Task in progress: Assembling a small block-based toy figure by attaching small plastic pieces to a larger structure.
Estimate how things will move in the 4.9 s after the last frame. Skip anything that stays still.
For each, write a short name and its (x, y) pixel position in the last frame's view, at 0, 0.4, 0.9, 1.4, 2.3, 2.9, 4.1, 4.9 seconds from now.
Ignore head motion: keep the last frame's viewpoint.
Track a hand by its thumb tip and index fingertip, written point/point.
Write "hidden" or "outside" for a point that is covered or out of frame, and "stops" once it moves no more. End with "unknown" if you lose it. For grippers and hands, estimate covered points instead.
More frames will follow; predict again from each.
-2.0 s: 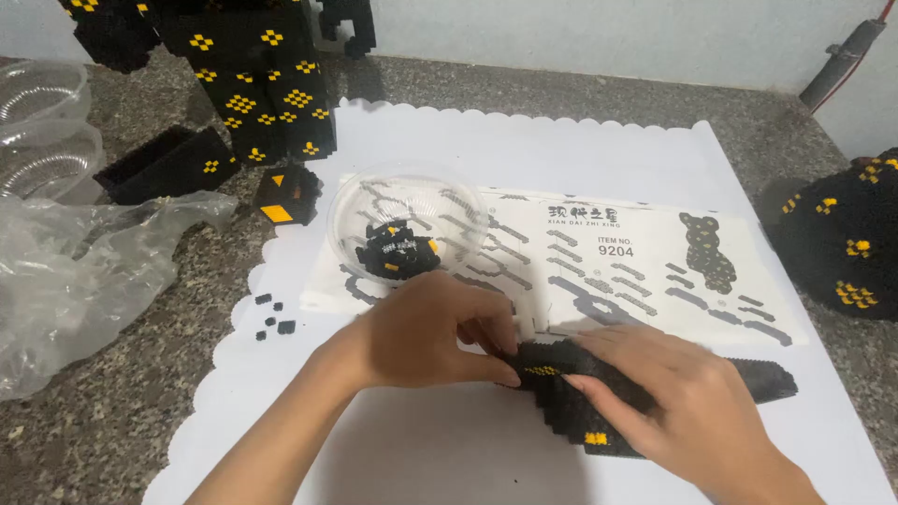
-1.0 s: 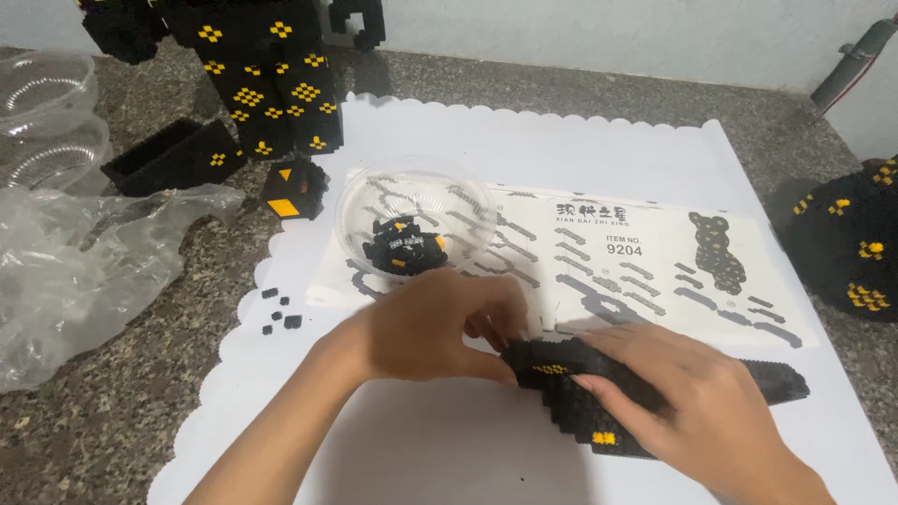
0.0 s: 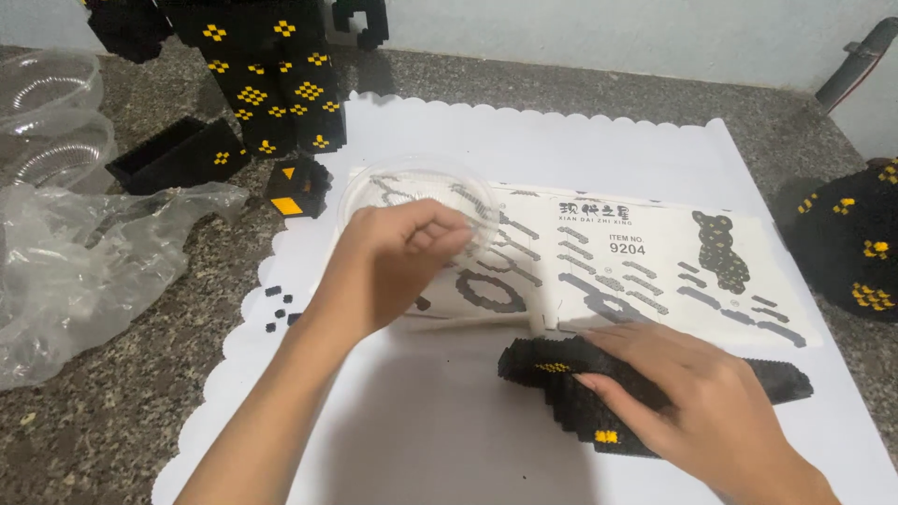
left hand: (463, 237)/(463, 253) (400, 244)/(414, 252) (402, 275)/(414, 263) (402, 269)/(414, 278) (527, 341)/(536, 334) (537, 361)/(535, 356) (529, 359)/(517, 362) (520, 357)/(516, 373)
right hand: (588, 381)/(589, 342) (579, 404)/(586, 338) (579, 404)/(582, 339) (579, 403)/(583, 337) (582, 390)/(582, 332) stops

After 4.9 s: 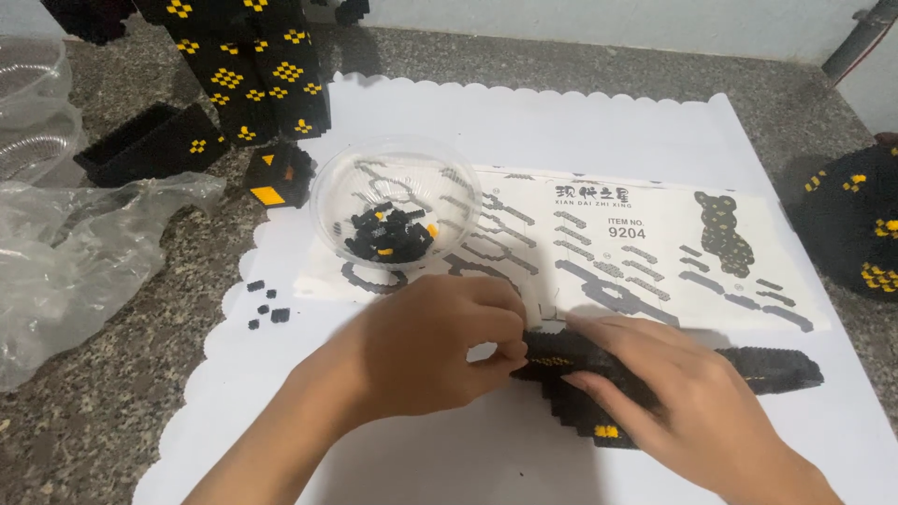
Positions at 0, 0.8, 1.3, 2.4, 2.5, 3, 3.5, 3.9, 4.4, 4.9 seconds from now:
small white plastic hammer: hidden hidden hidden (486, 275) (487, 293) (489, 296) (482, 310) (489, 311) (491, 295) (492, 303)
left hand: (510, 352)/(506, 369) (513, 351)/(509, 364) (513, 352)/(506, 365) (482, 290)/(511, 273) (496, 306)/(500, 310) (509, 309)/(514, 312) (506, 330)/(506, 326) (512, 333)/(525, 321) (504, 315)/(496, 321) (509, 327)/(519, 309)
right hand: (580, 385)/(574, 329) (580, 387)/(574, 325) (579, 381)/(573, 326) (579, 378)/(572, 321) (580, 376)/(574, 324) (578, 377)/(574, 324) (561, 408)/(580, 316) stops

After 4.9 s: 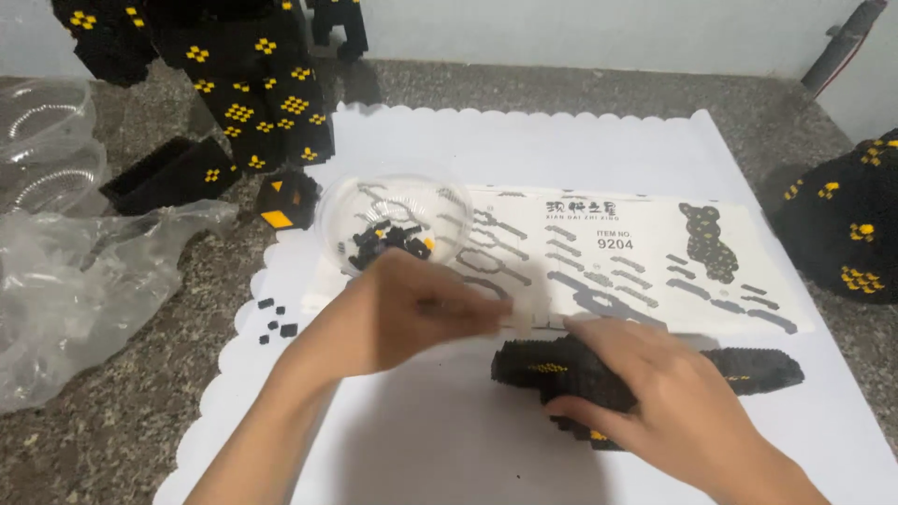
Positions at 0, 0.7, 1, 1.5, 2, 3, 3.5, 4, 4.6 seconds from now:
small white plastic hammer: (483, 307) (485, 282) (485, 287) (487, 312) (486, 302) (498, 287) (502, 270) (489, 307) (474, 308)
left hand: (499, 329)/(509, 314) (492, 299)/(499, 300) (494, 296)/(500, 276) (482, 311)/(481, 310) (491, 301)/(495, 307) (514, 292)/(524, 294) (510, 277)/(523, 266) (489, 287)/(474, 308) (387, 261)/(404, 235)

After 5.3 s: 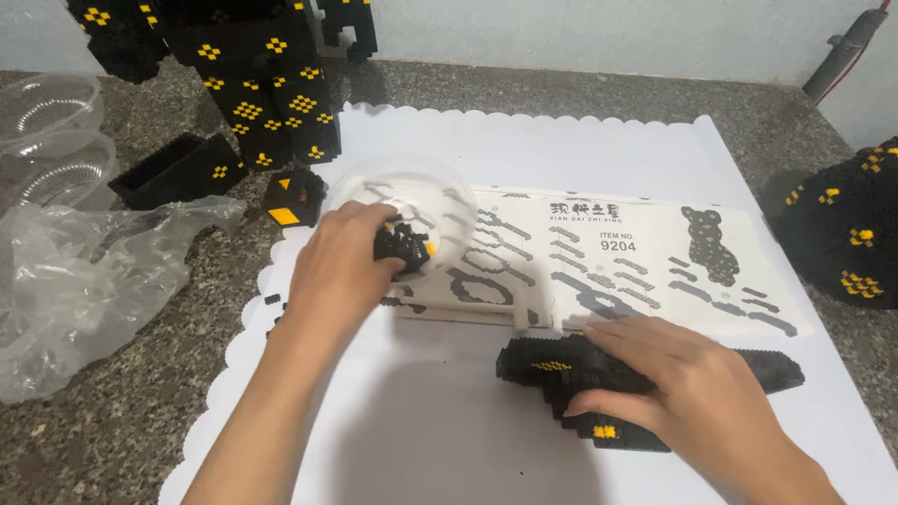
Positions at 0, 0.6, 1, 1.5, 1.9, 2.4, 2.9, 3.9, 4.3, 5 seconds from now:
clear plastic bowl of small blocks: (398, 220) (396, 218) (397, 221) (389, 221) (392, 221) (383, 223) (376, 226) (414, 233) stops
left hand: (398, 265)/(394, 214) (370, 265)/(400, 218) (371, 271)/(397, 213) (366, 277)/(394, 203) (390, 281)/(381, 192) (385, 285)/(391, 221) (388, 289)/(362, 223) (494, 296)/(498, 282) (511, 355)/(518, 335) (520, 367)/(521, 347)

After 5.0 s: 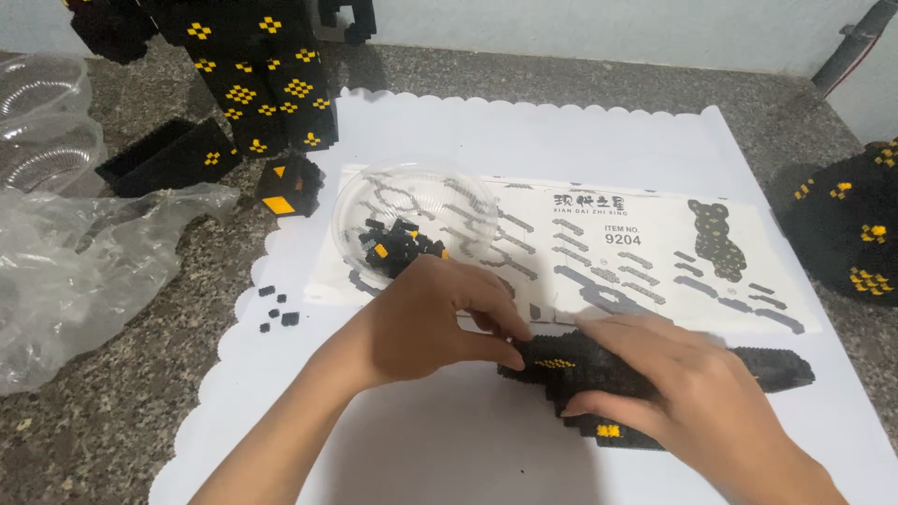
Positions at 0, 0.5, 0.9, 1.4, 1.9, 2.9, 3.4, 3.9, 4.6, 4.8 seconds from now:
left hand: (522, 363)/(523, 343) (519, 365)/(506, 357) (499, 346)/(517, 345) (497, 340)/(517, 347) (500, 338)/(517, 351) (517, 361)/(500, 357) (515, 359)/(502, 360) (510, 357)/(503, 366) stops

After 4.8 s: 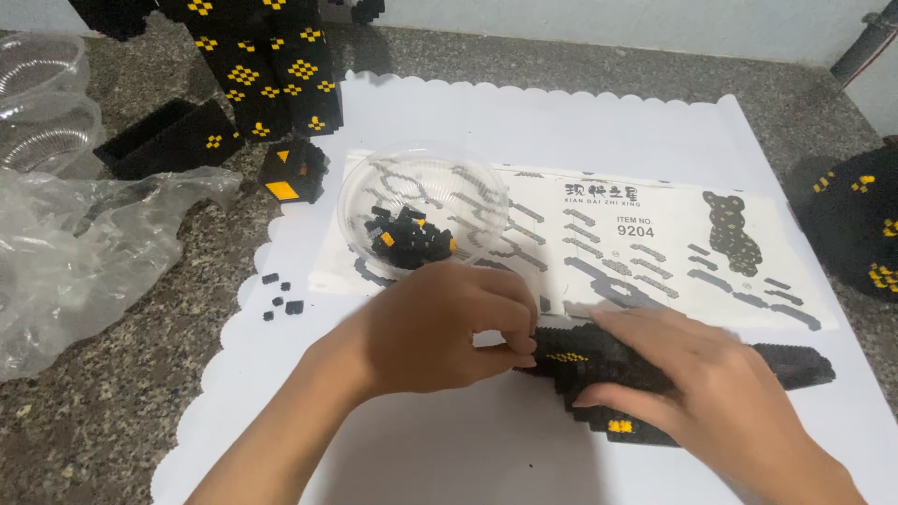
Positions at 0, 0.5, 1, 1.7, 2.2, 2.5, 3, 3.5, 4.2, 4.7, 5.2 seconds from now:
black and yellow block head section with ears: (659, 373) (659, 374) (657, 374) (657, 375) (659, 374) (660, 375) (662, 375) (653, 378) (663, 378) (656, 324) (657, 326)
left hand: (527, 355)/(513, 361) (519, 351)/(510, 360) (522, 352)/(504, 352) (525, 353)/(511, 356) (521, 345)/(517, 361) (515, 341)/(522, 358) (509, 343)/(521, 363) (541, 313)/(524, 343) (519, 379)/(539, 357) (519, 292)/(533, 298) (523, 300)/(531, 302)
right hand: (586, 402)/(588, 316) (588, 400)/(590, 318) (597, 368)/(582, 327) (595, 371)/(584, 326) (595, 371)/(586, 324) (595, 372)/(585, 321) (595, 373)/(585, 323) (723, 266)/(716, 274) (777, 407)/(708, 326) (740, 308)/(719, 273) (737, 306)/(713, 275)

